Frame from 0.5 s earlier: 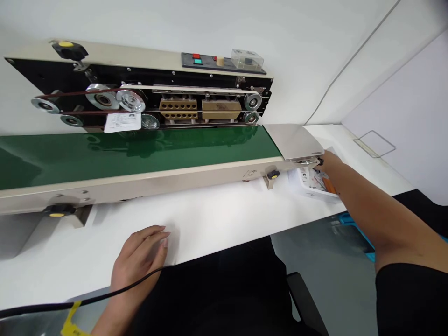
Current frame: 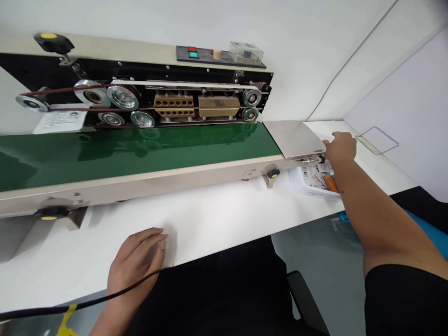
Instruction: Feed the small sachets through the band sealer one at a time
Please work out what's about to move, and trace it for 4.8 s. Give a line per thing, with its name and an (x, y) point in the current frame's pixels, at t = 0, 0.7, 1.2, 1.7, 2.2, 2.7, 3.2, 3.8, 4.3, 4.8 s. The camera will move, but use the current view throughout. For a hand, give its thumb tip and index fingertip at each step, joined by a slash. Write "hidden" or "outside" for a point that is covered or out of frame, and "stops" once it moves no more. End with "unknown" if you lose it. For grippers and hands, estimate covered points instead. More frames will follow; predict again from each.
white printed sachet: hidden hidden hidden hidden hidden (329, 131) (350, 125) (356, 124) (370, 119) (363, 130)
right hand: (324, 141)/(330, 138) (330, 146)/(340, 147) (315, 151)/(320, 150) unknown

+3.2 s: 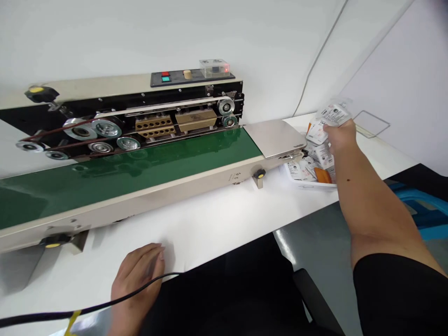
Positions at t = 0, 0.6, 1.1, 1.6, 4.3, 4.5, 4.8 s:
white printed sachet: (334, 115) (340, 113) (352, 105) (347, 118) (186, 241) stops
left hand: (160, 254)/(163, 249) (161, 255)/(164, 249) (161, 255)/(164, 249) (162, 257)/(165, 250) (183, 258)/(179, 232) stops
right hand: (321, 127)/(329, 115) (325, 123)/(330, 117) (336, 117)/(339, 114) (331, 128)/(334, 124) (294, 155)/(307, 153) (301, 151)/(309, 144) (308, 150)/(316, 141)

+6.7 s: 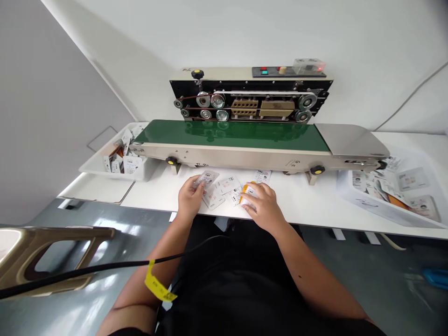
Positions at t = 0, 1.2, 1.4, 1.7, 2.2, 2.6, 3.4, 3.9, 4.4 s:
white printed sachet: (206, 178) (214, 188) (235, 164) (326, 111) (297, 114) stops
white sachet with red mark: (250, 194) (250, 198) (250, 199) (250, 199) (250, 199) (250, 207) (287, 181) (333, 110) (296, 114)
left hand: (204, 181)/(203, 177) (213, 196)/(210, 195) (211, 194)/(212, 192) (213, 193)/(214, 192) (218, 194)/(218, 187) (226, 201)/(227, 185) stops
right hand: (245, 204)/(240, 196) (219, 194)/(223, 198) (247, 163)/(244, 160) (324, 121)/(325, 114) (323, 125)/(321, 116) (245, 219)/(239, 193) (293, 183)/(289, 180) (345, 121)/(336, 115) (302, 121)/(296, 115)

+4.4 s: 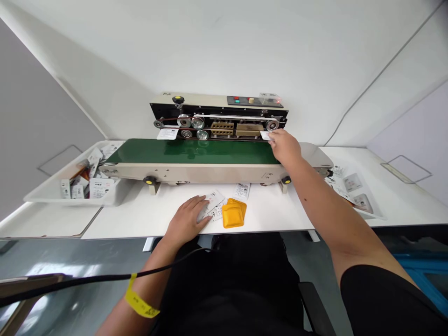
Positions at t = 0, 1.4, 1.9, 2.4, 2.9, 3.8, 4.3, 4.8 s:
white sachet with red mark: (267, 135) (207, 135) (207, 135) (207, 135) (207, 135) hidden hidden hidden
white printed sachet: (214, 199) (205, 202) (206, 200) (200, 201) (198, 202) (208, 211) (289, 136) (259, 137)
left hand: (210, 216)/(209, 202) (201, 209)/(200, 198) (196, 207)/(203, 201) (190, 208)/(196, 205) (187, 210)/(191, 206) (197, 217)/(197, 218) (198, 217)/(199, 210) (198, 216)/(201, 211)
right hand: (272, 141)/(267, 136) (226, 233)/(218, 216) (226, 233)/(218, 215) (226, 232)/(219, 213) (230, 229)/(221, 213) (212, 216)/(210, 216) (292, 138)/(292, 137) (272, 163)/(270, 154)

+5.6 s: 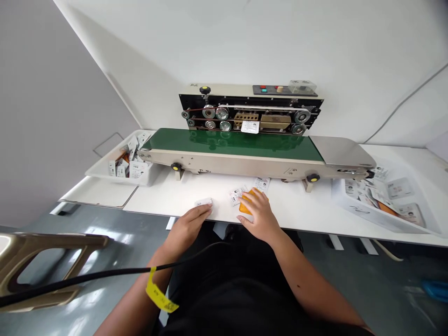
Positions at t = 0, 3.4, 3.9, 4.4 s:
white printed sachet: (204, 203) (219, 125) stops
orange sachet: (246, 205) (249, 201) (253, 197) (255, 199)
right hand: (239, 216)/(236, 199) (251, 206)/(251, 188) (255, 203)/(254, 184) (253, 206)/(257, 184)

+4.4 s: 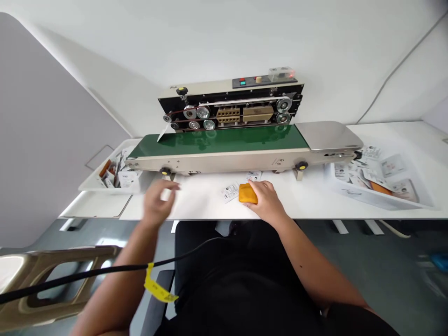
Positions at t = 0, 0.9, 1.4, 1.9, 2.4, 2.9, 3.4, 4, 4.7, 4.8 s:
white printed sachet: (230, 191) (230, 191) (230, 191) (231, 193) (230, 209) (209, 185) (229, 210) (246, 170) (268, 120) (268, 120)
orange sachet: (246, 194) (250, 190) (310, 128) (283, 116) (155, 136) stops
left hand: (176, 189)/(180, 187) (234, 214)/(235, 194) (232, 212)/(235, 195) (231, 211)/(234, 195) (224, 210)/(231, 206) (209, 190)/(208, 189) (219, 205)/(224, 206) (216, 201)/(218, 191) (218, 200)/(221, 195) (220, 201)/(223, 196)
right hand: (246, 201)/(247, 179) (255, 195)/(249, 181) (314, 129)/(311, 132) (287, 115)/(291, 116) (251, 192)/(247, 191) (242, 201)/(240, 197) (240, 199)/(235, 196) unknown

